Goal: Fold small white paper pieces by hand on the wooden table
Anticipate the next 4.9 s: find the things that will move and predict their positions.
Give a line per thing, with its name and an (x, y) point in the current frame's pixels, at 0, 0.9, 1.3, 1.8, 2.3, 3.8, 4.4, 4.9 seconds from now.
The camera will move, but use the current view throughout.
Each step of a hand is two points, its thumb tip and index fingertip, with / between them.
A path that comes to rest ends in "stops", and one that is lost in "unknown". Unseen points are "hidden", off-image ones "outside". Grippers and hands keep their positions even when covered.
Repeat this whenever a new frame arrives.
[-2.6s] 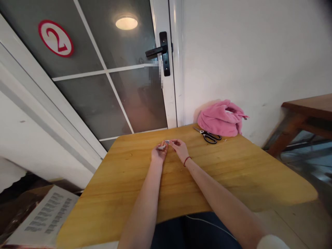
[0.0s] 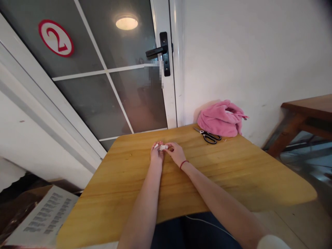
left hand: (160, 145)/(156, 143) (163, 145)/(159, 143) (159, 146)/(155, 143) (160, 144)/(160, 143) (164, 143)/(165, 142) (159, 142)/(157, 137) (162, 144)/(158, 139) (163, 142)/(162, 138)

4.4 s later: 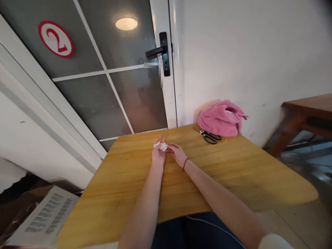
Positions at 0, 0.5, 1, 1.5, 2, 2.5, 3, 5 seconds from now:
stack of small white paper pieces: (161, 146) (165, 145) (168, 145) (171, 147) (171, 147) (172, 147) (171, 147) (172, 149)
left hand: (162, 144)/(158, 139) (163, 142)/(162, 138) (167, 149)/(168, 142) (170, 150)/(172, 144) (170, 150)/(173, 143) (172, 146)/(174, 144) (171, 146)/(173, 145) (170, 153)/(170, 151)
right hand: (168, 145)/(167, 144) (169, 145)/(169, 144) (173, 146)/(171, 144) (172, 149)/(171, 146) (172, 148)/(171, 146) (174, 144)/(172, 145) (173, 145)/(171, 146) (175, 147)/(172, 145)

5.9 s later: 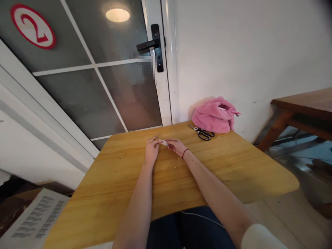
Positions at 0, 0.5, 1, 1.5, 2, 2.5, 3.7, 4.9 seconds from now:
stack of small white paper pieces: (163, 142) (161, 145) (157, 147) (156, 148) (157, 148) (156, 149) (151, 150) (155, 146)
left hand: (157, 144)/(163, 141) (160, 139)/(160, 136) (156, 143)/(153, 140) (153, 142)/(152, 140) (154, 141)/(153, 141) (149, 142)/(149, 144) (142, 144)/(142, 143) (152, 143)/(151, 142)
right hand: (166, 142)/(165, 141) (162, 144)/(161, 142) (157, 150)/(157, 144) (157, 151)/(158, 147) (157, 151)/(157, 146) (157, 152)/(156, 149) (155, 152)/(158, 152) (159, 146)/(162, 147)

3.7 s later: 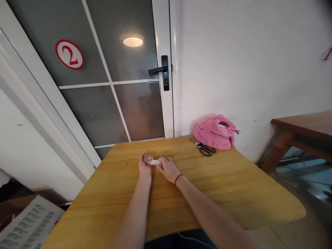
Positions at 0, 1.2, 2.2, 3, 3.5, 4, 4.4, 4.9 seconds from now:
stack of small white paper pieces: (153, 162) (156, 158) (161, 158) (161, 159) (161, 159) (160, 161) (157, 161) (162, 160)
left hand: (144, 155)/(144, 154) (154, 155)/(153, 154) (161, 156)/(161, 154) (161, 157)/(160, 155) (158, 157)/(159, 155) (159, 155)/(159, 154) (156, 156)/(154, 153) (160, 156)/(159, 155)
right hand: (157, 164)/(159, 165) (161, 159)/(163, 159) (161, 159)/(165, 158) (162, 160)/(162, 160) (164, 154)/(163, 155) (165, 156)/(163, 155) (158, 164)/(161, 161) (160, 162)/(162, 158)

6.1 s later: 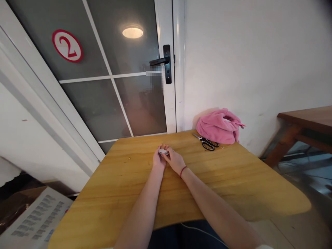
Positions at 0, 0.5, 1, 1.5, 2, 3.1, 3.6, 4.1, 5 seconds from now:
left hand: (161, 147)/(162, 146) (159, 150)/(158, 147) (162, 147)/(165, 146) (160, 150)/(160, 148) (162, 149)/(162, 147) (160, 150)/(159, 148) (163, 149)/(162, 149) (162, 149)/(162, 149) (160, 149)/(159, 152)

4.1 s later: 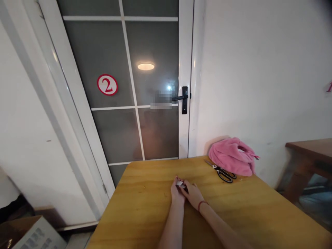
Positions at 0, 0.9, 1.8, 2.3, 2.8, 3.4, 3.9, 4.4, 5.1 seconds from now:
small white paper piece: hidden hidden hidden hidden hidden (188, 196) (186, 186) hidden hidden
right hand: (182, 187)/(181, 185) (178, 191)/(182, 186) (185, 184)/(185, 185) (182, 187)/(184, 184) (182, 188)/(183, 183) (188, 199)/(189, 192) (187, 186)/(187, 185) (188, 183)/(187, 180) (185, 189)/(184, 180)

